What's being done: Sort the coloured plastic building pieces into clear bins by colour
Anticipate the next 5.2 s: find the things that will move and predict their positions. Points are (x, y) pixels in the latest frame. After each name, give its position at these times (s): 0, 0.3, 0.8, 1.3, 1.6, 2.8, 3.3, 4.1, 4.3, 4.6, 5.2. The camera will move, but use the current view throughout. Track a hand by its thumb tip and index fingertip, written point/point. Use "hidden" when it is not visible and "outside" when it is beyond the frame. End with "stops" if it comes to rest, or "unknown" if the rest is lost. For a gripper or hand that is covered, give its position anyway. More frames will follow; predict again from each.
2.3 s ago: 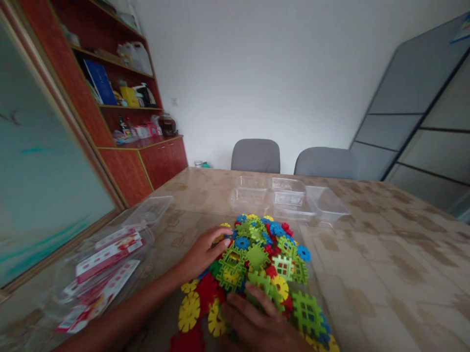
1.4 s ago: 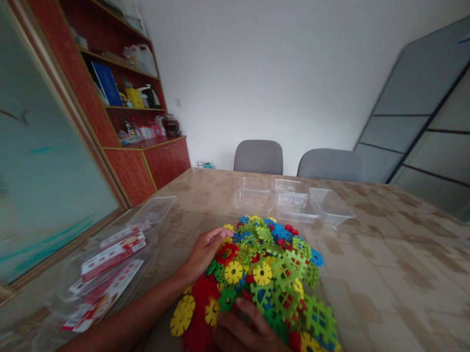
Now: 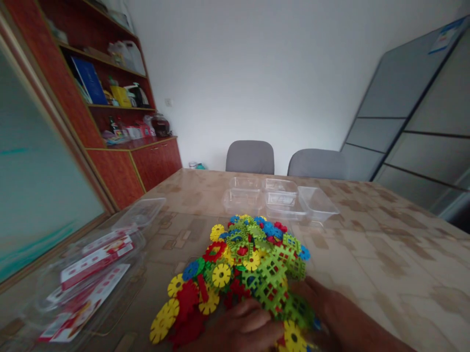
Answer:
bunch of yellow flower discs: (295, 339) (295, 339) (295, 339) (289, 329) (292, 329) (280, 330) (281, 336) (279, 332) (277, 327) (276, 326) (268, 314)
left hand: outside/(283, 339) (258, 316)/(255, 328) (257, 319)/(256, 324) outside/(269, 335) (271, 348)/(263, 350) outside/(263, 338) outside/(265, 335) outside/(258, 340) outside/(259, 337) (245, 348)/(267, 321) (251, 332)/(257, 322)
right hand: (314, 329)/(287, 293) (281, 273)/(271, 268) (321, 337)/(298, 308) (308, 311)/(301, 305) (316, 316)/(308, 317) (302, 343)/(286, 317) (302, 344)/(285, 327) (299, 339)/(285, 317) (292, 316)/(286, 307) (297, 321)/(287, 313) (283, 327)/(282, 316)

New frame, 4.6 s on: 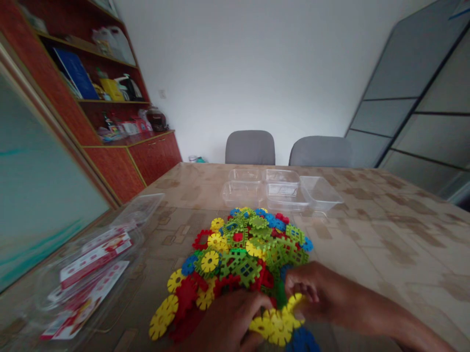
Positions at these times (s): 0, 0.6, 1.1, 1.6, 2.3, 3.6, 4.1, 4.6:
bunch of yellow flower discs: (278, 322) (269, 309) (260, 262) (241, 195) stops
small red building pieces: hidden hidden hidden hidden (269, 304) hidden (263, 310) (280, 271)
left hand: (247, 340)/(269, 313) (253, 325)/(258, 315) (253, 272)/(259, 260) (235, 187)/(235, 185) (212, 252)/(214, 257) (225, 311)/(230, 302) (221, 311)/(226, 300) (225, 303)/(229, 300)
right hand: (300, 314)/(290, 306) (285, 320)/(284, 309) (264, 266)/(271, 259) (251, 181)/(250, 178) (284, 247)/(281, 252) (248, 334)/(234, 333) (267, 322)/(260, 315) (291, 276)/(285, 277)

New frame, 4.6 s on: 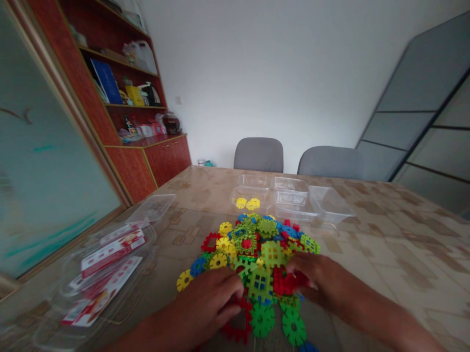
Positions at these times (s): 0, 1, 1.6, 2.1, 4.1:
small red building pieces: (288, 282) (274, 288) (278, 286) (280, 283) (298, 188)
red toothed frame piece: (238, 321) (244, 313) (255, 298) (259, 300) (285, 226)
left hand: (231, 308)/(236, 306) (235, 307)/(249, 301) (238, 306)/(244, 297) (242, 307)/(252, 287) (280, 225)/(276, 216)
right hand: (299, 288)/(293, 288) (277, 303)/(272, 296) (278, 304)/(268, 289) (280, 295)/(268, 284) (298, 175)/(299, 172)

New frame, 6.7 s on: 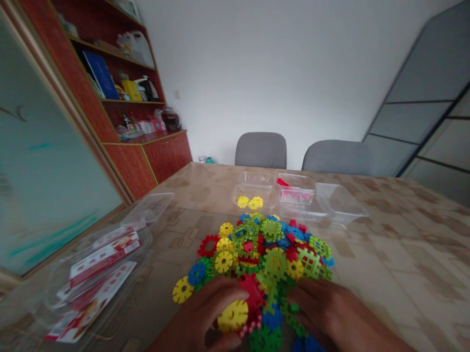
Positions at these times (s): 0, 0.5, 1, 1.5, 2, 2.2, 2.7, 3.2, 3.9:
bunch of yellow flower discs: (233, 315) (213, 311) (217, 306) (220, 302) (215, 304) (216, 294) (246, 228) (248, 202) (248, 205)
left hand: (233, 332)/(249, 299) (214, 311)/(224, 306) unknown
right hand: (294, 307)/(285, 318) (263, 327)/(263, 322) (271, 314)/(275, 323) (261, 304)/(267, 314) (225, 299)/(227, 294) (235, 288)/(235, 296) (257, 221)/(267, 234) (279, 208)/(277, 211) (287, 286)/(275, 257)

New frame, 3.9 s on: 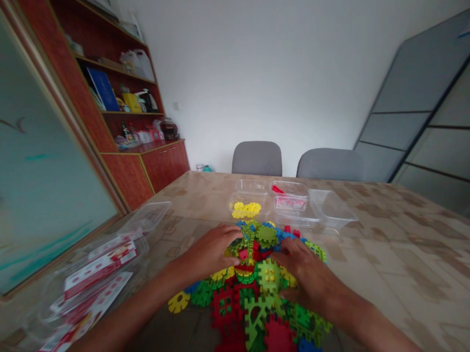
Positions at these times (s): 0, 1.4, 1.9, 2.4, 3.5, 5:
light green lattice piece: (269, 275) (269, 275) (303, 275) (302, 270) (300, 297) (315, 314)
green square lattice piece: (316, 324) (316, 324) (316, 324) (316, 324) (316, 324) (337, 317)
left hand: (238, 261)/(246, 238) (247, 262)/(258, 258) (244, 255)/(256, 258) (250, 271)/(260, 266) (277, 307)/(288, 284) (296, 321)/(327, 305)
right hand: (283, 292)/(270, 263) (312, 295)/(297, 276) (317, 290)/(307, 271) (312, 284)/(299, 256) (316, 287)/(309, 281) (343, 304)/(333, 301)

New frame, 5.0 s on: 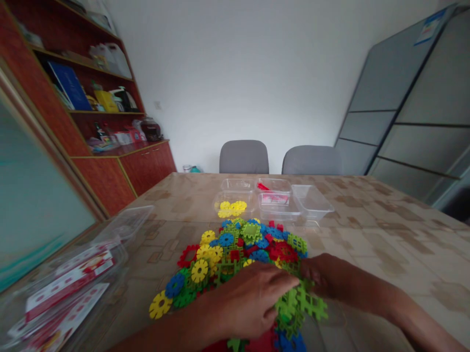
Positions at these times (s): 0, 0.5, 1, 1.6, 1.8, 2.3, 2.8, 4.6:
light green lattice piece: (288, 300) (283, 299) (260, 260) (258, 258) (258, 259) (257, 245) (273, 198) (265, 211)
green square lattice piece: (312, 301) (308, 297) (303, 319) (305, 300) (306, 299) (301, 302) (305, 282) hidden
left hand: (276, 310)/(303, 292) (281, 320)/(290, 285) (261, 276)/(266, 250) (259, 271)/(263, 242) (259, 273)/(262, 247) (255, 258)/(258, 230) (274, 199)/(272, 194) (233, 213)/(239, 211)
right hand: (320, 289)/(312, 287) (320, 312)/(293, 277) (312, 339)/(272, 296) (296, 274)/(287, 279) (312, 283)/(304, 288) (319, 332)/(285, 283) (325, 308)/(283, 259) unknown

